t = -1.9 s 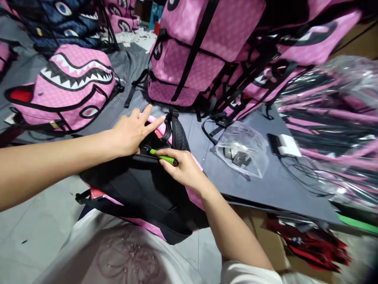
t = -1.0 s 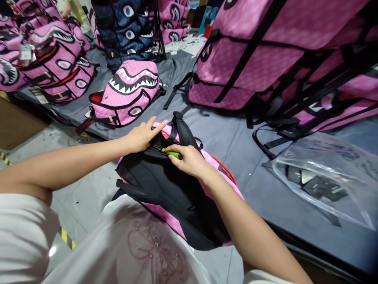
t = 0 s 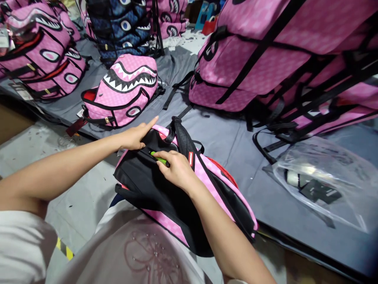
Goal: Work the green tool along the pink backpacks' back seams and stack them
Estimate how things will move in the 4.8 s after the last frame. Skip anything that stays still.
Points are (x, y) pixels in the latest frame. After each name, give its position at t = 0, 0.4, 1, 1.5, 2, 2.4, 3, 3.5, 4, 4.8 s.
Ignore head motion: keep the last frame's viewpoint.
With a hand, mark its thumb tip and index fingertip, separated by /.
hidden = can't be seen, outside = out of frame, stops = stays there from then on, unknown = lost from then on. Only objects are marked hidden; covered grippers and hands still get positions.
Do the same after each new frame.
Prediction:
pink shark backpack with black back: (180, 189) (183, 189) (183, 188) (179, 183) (172, 181) (174, 182) (171, 180) (164, 175) (168, 183) (173, 189)
green marker-like tool: (159, 159) (153, 164) (154, 158) (152, 155) (160, 155) (161, 156) (154, 154) (370, 209) hidden hidden
left hand: (144, 145)/(156, 117) (141, 145)/(150, 117) (141, 145)/(151, 116) (142, 144)/(152, 116) (146, 149)/(160, 117) (147, 145)/(164, 123) (145, 142)/(163, 123) (152, 140)/(162, 122) (153, 140)/(162, 124) (167, 136)/(165, 117)
right hand: (158, 161)/(152, 155) (151, 167)/(145, 161) (152, 160)/(148, 153) (153, 158)/(148, 153) (158, 156)/(154, 151) (159, 156)/(155, 151) (152, 155)/(148, 149) (341, 194)/(343, 188) (299, 181)/(298, 182) (308, 186)/(292, 177)

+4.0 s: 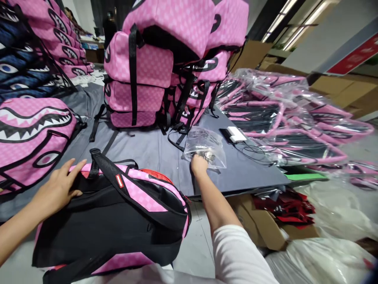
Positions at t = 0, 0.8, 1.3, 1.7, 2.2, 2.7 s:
pink shark backpack with black back: (115, 217) (108, 225) (86, 246) (92, 235) (113, 223) (110, 230)
green marker-like tool: hidden hidden (127, 203) (98, 185) hidden hidden
small black and pink card: hidden (184, 160) (99, 203) (79, 184) hidden hidden
left hand: (81, 182)/(85, 161) (81, 176)/(75, 159) (96, 208)/(98, 213) (52, 215)/(26, 202) (72, 209)/(57, 206) (71, 211)/(58, 207)
right hand: (196, 157)/(197, 158) (188, 163)/(183, 161) (103, 207)/(111, 204) (85, 185)/(85, 187) (91, 192)/(92, 196) (66, 200)/(68, 202)

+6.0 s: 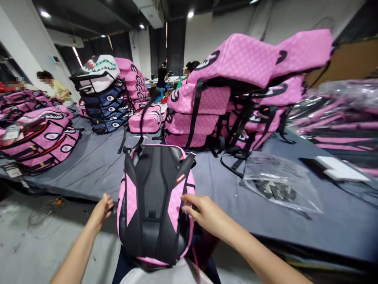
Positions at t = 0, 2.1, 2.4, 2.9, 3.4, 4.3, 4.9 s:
pink shark backpack with red hang tag: (156, 204) (153, 186) (154, 181) (150, 189) (148, 188) (146, 187) (145, 183)
green marker-like tool: hidden hidden (193, 195) (199, 183) (192, 189) (189, 186) (190, 185)

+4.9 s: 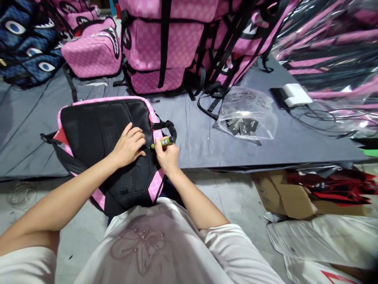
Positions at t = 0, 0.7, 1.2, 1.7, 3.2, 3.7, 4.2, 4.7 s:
pink shark backpack with red hang tag: (111, 151) (109, 153) (106, 161) (145, 167) (150, 183) (148, 180) (146, 180) (143, 179)
green marker-like tool: (162, 143) (160, 145) (163, 153) (160, 90) (148, 169) (152, 166) (144, 155) (149, 156)
left hand: (147, 152)/(144, 145) (146, 152)/(144, 147) (138, 157)/(133, 153) (143, 145)/(130, 144) (134, 158)/(133, 126) (136, 154)/(131, 121) stops
right hand: (155, 140)/(155, 145) (155, 142)/(155, 146) (154, 149)/(155, 152) (156, 83)/(149, 111) (145, 175)/(137, 168) (149, 170)/(143, 162) (138, 160)/(137, 159) (144, 159)/(140, 157)

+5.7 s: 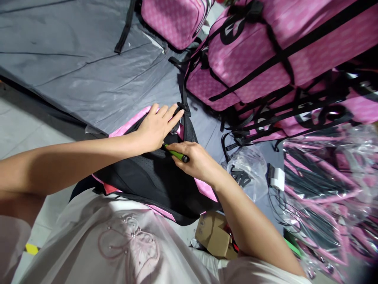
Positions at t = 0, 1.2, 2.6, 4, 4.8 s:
pink shark backpack with red hang tag: (154, 170) (163, 176) (166, 177) (163, 170) (157, 169)
green marker-like tool: (177, 154) (179, 158) (161, 153) (157, 150) (255, 176)
left hand: (164, 138)/(182, 110) (150, 149)/(177, 110) (144, 136)/(149, 98) (145, 133)/(148, 102) (153, 126)/(155, 95)
right hand: (175, 157)/(162, 150) (174, 160)/(165, 151) (157, 155)/(151, 144) (153, 148)/(149, 142) (252, 166)/(247, 155)

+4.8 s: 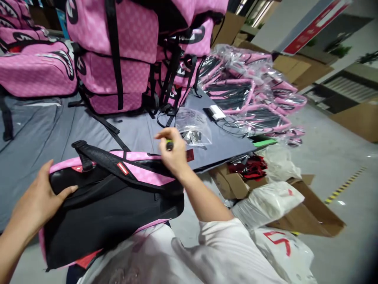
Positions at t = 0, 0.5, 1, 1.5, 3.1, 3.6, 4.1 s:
pink shark backpack with red hang tag: (112, 204) (118, 201) (117, 204) (116, 203) (119, 221) (113, 217) (112, 220)
green marker-like tool: (169, 144) (183, 137) hidden hidden (95, 192) (66, 199) (67, 199)
left hand: (73, 179)/(52, 157) (77, 178)/(51, 154) (76, 180)/(48, 163) (75, 179)/(50, 161) (81, 209)/(40, 198) (74, 213)/(34, 199) (74, 214)/(43, 200)
right hand: (160, 140)/(154, 136) (182, 135)/(189, 137) (195, 133)/(194, 130) unknown

